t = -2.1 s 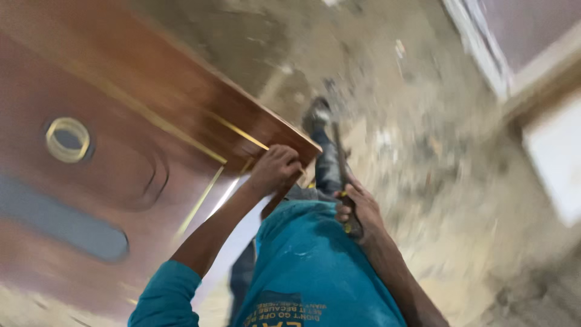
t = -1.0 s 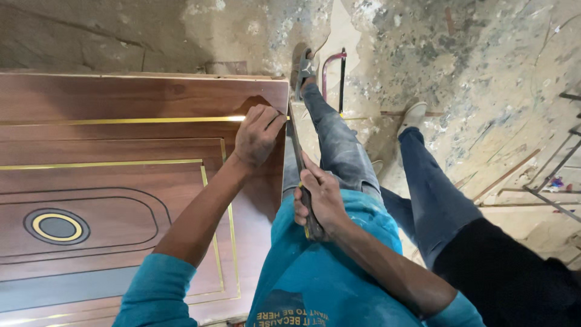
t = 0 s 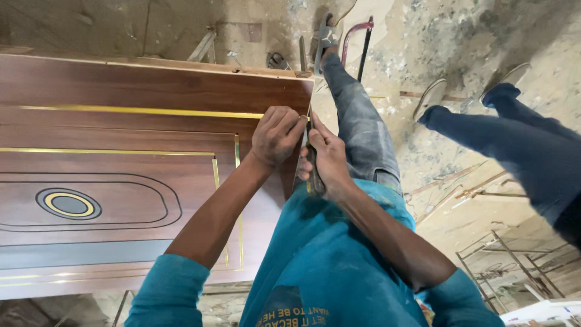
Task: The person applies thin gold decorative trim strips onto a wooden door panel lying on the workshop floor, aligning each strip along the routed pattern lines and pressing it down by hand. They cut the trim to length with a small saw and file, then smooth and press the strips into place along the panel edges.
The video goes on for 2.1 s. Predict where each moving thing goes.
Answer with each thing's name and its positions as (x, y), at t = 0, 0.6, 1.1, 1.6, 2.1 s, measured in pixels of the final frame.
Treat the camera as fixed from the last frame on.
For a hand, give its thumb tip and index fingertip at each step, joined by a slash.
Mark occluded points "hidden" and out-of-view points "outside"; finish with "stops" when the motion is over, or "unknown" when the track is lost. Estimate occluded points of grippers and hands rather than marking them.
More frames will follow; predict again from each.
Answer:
long metal file with black and yellow handle: (310, 141) (313, 148) (316, 150) (327, 175) (382, 150)
long thin gold trim strip: (150, 111) (145, 114) (155, 111) (165, 118) (110, 148)
left hand: (303, 129)/(303, 117) (303, 126)/(305, 120) (311, 132)/(313, 122) (316, 135)/(318, 128) (311, 141)/(314, 137)
right hand: (314, 142)/(314, 121) (318, 150)/(318, 129) (319, 144)/(316, 123) (330, 160)/(326, 137) (384, 146)/(372, 146)

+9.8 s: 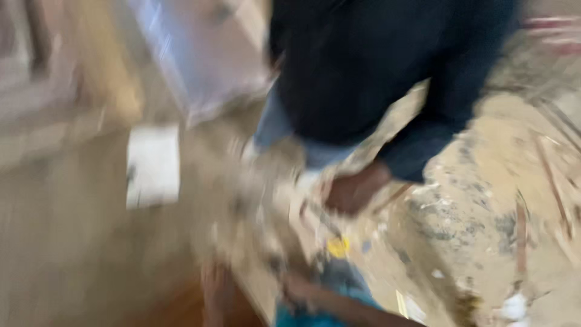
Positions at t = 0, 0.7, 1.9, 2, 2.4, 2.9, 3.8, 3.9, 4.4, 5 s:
long metal file with black and yellow handle: (250, 277) (248, 291) (236, 275) (243, 284) (239, 281) (240, 276) (236, 274) (238, 278) (238, 280) (233, 276)
left hand: (227, 263)/(225, 257) (229, 281)/(230, 273) stops
right hand: (272, 276)/(268, 271) (258, 311)/(257, 298) (243, 291)/(242, 279) (244, 292)/(242, 280) (243, 290)/(245, 277) (243, 285)/(244, 281) (244, 290)/(243, 279) (244, 292)/(241, 281) (245, 295)/(245, 290) (245, 295)/(246, 289)

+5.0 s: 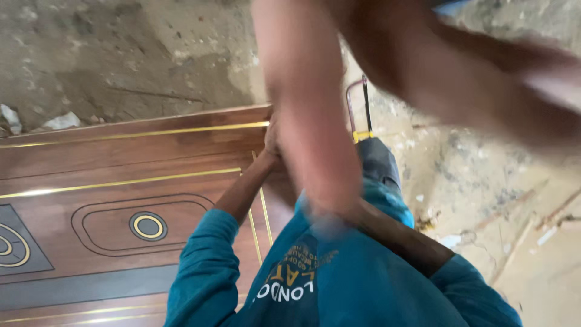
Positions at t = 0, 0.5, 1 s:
long metal file with black and yellow handle: (300, 125) (298, 120) (343, 135)
long thin gold trim strip: (150, 134) (181, 135) (169, 139)
right hand: (306, 149)/(306, 143) (301, 134)/(299, 132) (350, 146)/(347, 137)

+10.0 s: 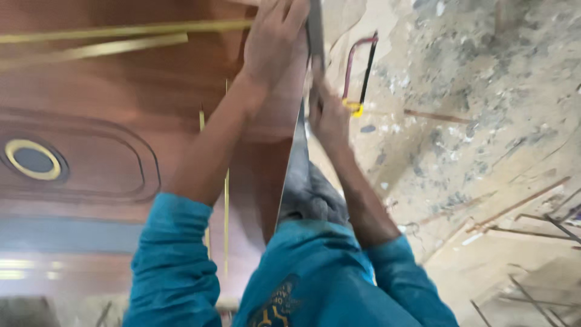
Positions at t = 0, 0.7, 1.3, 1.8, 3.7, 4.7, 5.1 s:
long metal file with black and yellow handle: (316, 36) (311, 6) (312, 66) (322, 34) (323, 61) outside outside
long thin gold trim strip: (136, 30) (42, 22) (115, 29) (130, 35) (125, 28) (59, 23) outside
left hand: (303, 20)/(308, 5) (296, 2)/(294, 1) (303, 16)/(301, 10) (305, 19)/(303, 10) (312, 22)/outside (315, 20)/(320, 6) (228, 18)/(228, 15)
right hand: (317, 103)/(319, 79) (306, 99)/(308, 72) (313, 118)/(314, 94) (321, 93)/(324, 71) (321, 108)/(322, 84) (428, 15)/outside (230, 60)/(211, 34)

